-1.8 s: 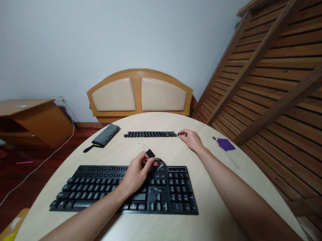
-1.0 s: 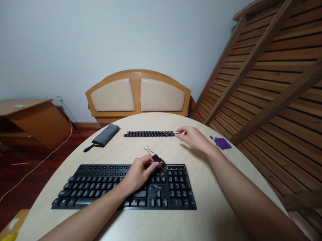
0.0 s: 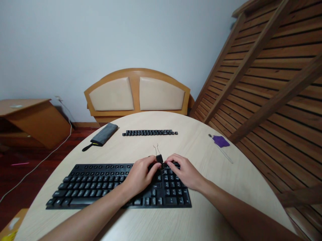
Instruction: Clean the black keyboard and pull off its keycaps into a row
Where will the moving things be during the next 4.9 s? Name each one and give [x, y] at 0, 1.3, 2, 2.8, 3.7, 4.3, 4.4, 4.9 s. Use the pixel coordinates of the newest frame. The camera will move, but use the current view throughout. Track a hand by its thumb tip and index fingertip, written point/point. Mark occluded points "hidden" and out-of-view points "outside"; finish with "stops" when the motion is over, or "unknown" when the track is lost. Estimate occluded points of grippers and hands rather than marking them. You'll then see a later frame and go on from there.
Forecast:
black keycap: hidden hidden hidden [181, 148] [180, 133] stops
right hand: [168, 161]/[165, 165] [166, 172]/[164, 170] [165, 174]/[163, 170] [181, 150]/[179, 147] [181, 134]/[179, 132] stops

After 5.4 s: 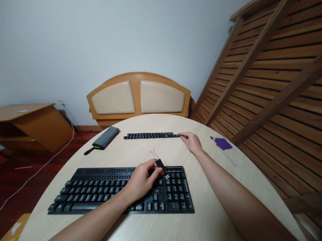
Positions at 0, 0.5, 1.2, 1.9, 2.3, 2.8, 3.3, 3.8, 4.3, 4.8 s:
black wire keycap puller: [159, 164] [159, 163] [158, 161] [165, 169] [163, 168] [163, 167] [157, 159] [153, 157] stops
left hand: [161, 168]/[163, 174] [161, 168]/[163, 173] [160, 166]/[160, 172] [165, 174]/[164, 179] [164, 171]/[162, 177] [164, 171]/[164, 176] [160, 164]/[160, 170] [157, 161]/[158, 165] stops
right hand: [181, 137]/[179, 134] [181, 135]/[180, 130] [174, 171]/[172, 170] [173, 171]/[169, 169] [173, 176]/[169, 174] [170, 179]/[171, 175] [168, 175]/[165, 171] [164, 172]/[160, 162] [161, 171]/[157, 168] [165, 171]/[162, 169]

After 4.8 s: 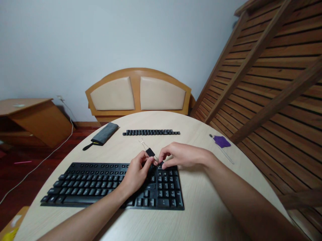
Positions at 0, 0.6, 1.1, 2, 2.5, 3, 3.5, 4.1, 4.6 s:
black wire keycap puller: [150, 153] [151, 154] [152, 154] [152, 155] [152, 155] [158, 160] [161, 161] stops
black keycap: [160, 165] [186, 133] [183, 132] stops
left hand: [154, 157]/[154, 162] [155, 158]/[154, 163] [156, 158]/[155, 164] [156, 158]/[155, 164] [157, 158]/[155, 164] [160, 163]/[162, 168] [163, 164]/[164, 171] [161, 164]/[160, 171] [163, 164]/[163, 170]
right hand: [163, 168]/[160, 166] [184, 134]/[183, 132] [182, 134]/[182, 131] [184, 135]/[182, 131] [183, 135]/[182, 131] [176, 151]/[174, 149] [171, 167]/[169, 166] [171, 165]/[167, 167] [173, 168]/[169, 167]

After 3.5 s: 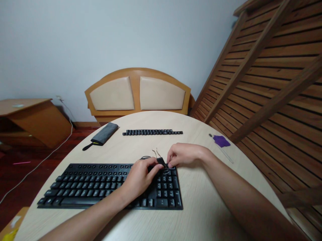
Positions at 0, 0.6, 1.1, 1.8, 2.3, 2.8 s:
right hand: [170, 167]/[168, 167] [171, 165]/[167, 168] [173, 168]/[168, 167] [171, 176]/[168, 172] [167, 179]/[168, 170] [166, 177]/[165, 171]

